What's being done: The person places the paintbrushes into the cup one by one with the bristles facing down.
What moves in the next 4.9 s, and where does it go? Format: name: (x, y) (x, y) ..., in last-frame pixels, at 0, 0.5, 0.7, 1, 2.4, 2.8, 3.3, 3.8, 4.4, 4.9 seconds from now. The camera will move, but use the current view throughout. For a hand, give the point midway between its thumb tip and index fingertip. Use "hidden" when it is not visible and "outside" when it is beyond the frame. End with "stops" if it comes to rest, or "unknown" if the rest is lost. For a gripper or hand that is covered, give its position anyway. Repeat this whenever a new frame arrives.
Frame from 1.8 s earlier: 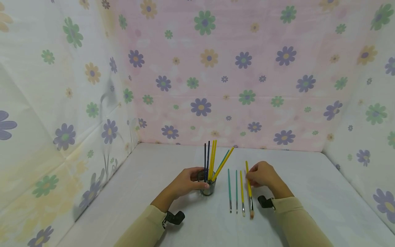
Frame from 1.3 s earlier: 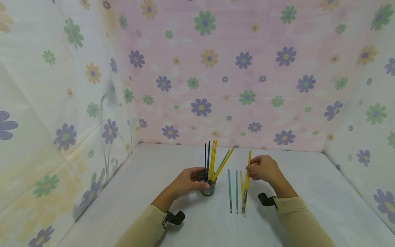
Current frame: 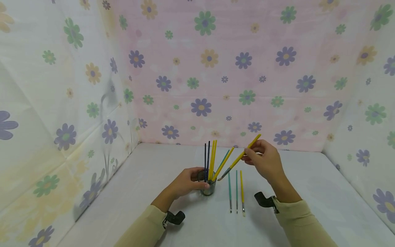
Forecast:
thick yellow paintbrush: (239, 158) (235, 158) (232, 160) (228, 163) (222, 169) stops
right hand: (242, 148) (237, 149) (234, 150) (230, 154) (219, 166) (224, 160) (234, 156) (241, 167) (243, 178) (240, 182)

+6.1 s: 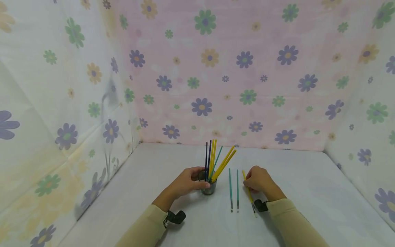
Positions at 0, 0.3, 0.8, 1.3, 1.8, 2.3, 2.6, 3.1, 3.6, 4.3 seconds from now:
slim yellow paintbrush: (249, 192) (249, 192) (250, 191) (249, 189) (247, 185) (245, 179) (243, 176) (241, 172) (239, 171) (237, 167)
right hand: (243, 183) (244, 184) (243, 183) (241, 179) (240, 172) (240, 165) (240, 163) (240, 159) (240, 157) (237, 156)

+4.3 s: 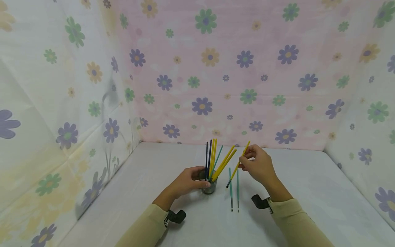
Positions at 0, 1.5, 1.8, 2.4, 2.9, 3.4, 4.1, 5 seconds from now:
slim yellow paintbrush: (237, 167) (230, 160) (225, 166) (221, 168) (221, 169) hidden hidden hidden
right hand: (237, 155) (232, 152) (227, 156) (219, 164) (223, 163) (229, 169) (235, 181) (234, 185)

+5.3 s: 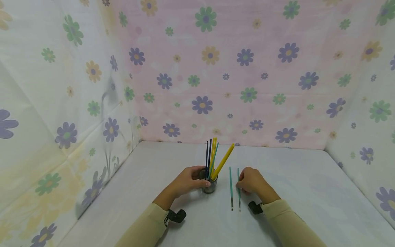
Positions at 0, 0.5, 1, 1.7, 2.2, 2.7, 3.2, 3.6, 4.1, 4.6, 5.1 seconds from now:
thin teal paintbrush: (239, 189) (242, 189) (244, 188) (241, 183) (238, 179) (235, 172) (235, 166) (235, 161) (233, 158) (225, 165) (222, 169)
right hand: (235, 184) (238, 184) (239, 183) (235, 175) (233, 170) (233, 162) (234, 158) (233, 156) (231, 152) (226, 158) (221, 164)

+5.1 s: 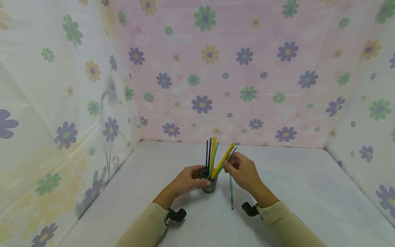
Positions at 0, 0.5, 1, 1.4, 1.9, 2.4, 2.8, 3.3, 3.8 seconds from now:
right hand: (221, 163) (218, 168) (220, 167) (229, 162) (235, 168) (234, 177) (230, 181) (227, 186) (228, 185)

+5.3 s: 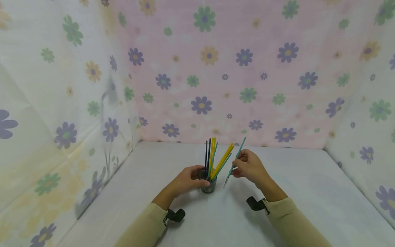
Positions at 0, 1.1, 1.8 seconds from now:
wider teal paintbrush: (235, 163) (224, 162) (218, 171)
right hand: (230, 160) (219, 161) (215, 167)

